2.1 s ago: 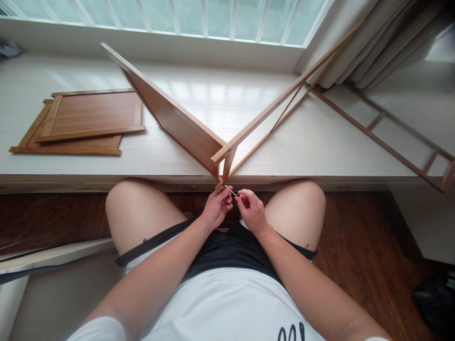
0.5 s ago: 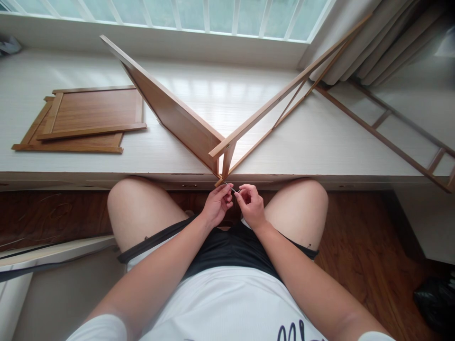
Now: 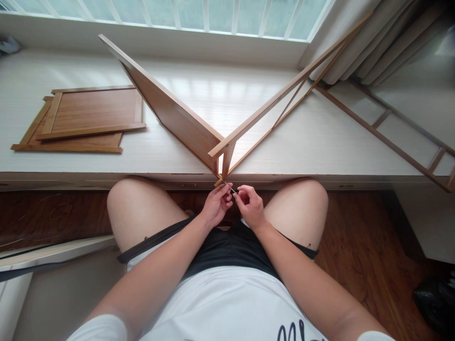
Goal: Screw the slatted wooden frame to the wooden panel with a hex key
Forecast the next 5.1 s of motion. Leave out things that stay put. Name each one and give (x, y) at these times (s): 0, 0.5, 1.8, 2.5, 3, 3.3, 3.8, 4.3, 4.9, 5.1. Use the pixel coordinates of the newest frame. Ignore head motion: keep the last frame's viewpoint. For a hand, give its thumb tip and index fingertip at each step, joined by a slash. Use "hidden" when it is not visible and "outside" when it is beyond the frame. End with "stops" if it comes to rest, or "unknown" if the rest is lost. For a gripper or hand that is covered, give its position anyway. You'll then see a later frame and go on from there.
right hand: (237, 196)/(237, 190) (237, 190)/(235, 194) (235, 194)/(234, 193) (234, 192)/(236, 191) (236, 197)/(238, 191) (236, 197)/(235, 194) (237, 196)/(235, 193) (233, 193)/(231, 197) (235, 194)/(238, 187) (236, 195)/(238, 187)

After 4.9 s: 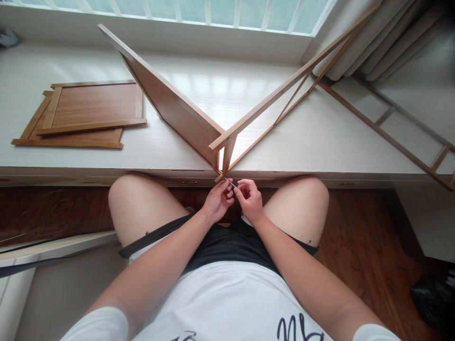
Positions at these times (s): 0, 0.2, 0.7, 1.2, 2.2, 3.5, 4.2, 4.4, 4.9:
right hand: (236, 190)/(238, 184) (236, 192)/(238, 184) (237, 192)/(236, 185) (237, 192)/(236, 186) (234, 191)/(238, 187) (231, 193)/(231, 193) (234, 191)/(238, 184) (235, 191)/(237, 184) (236, 192)/(232, 187)

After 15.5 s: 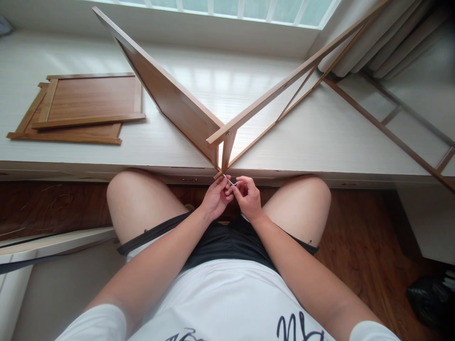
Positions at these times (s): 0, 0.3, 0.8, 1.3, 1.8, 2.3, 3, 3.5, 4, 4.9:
right hand: (233, 188)/(237, 181) (234, 188)/(236, 182) (235, 187)/(235, 183) (233, 187)/(231, 188) (232, 186)/(230, 191) (232, 185)/(231, 191) (234, 180)/(234, 194) (232, 181)/(237, 193) (236, 177)/(236, 190) (234, 181)/(230, 192)

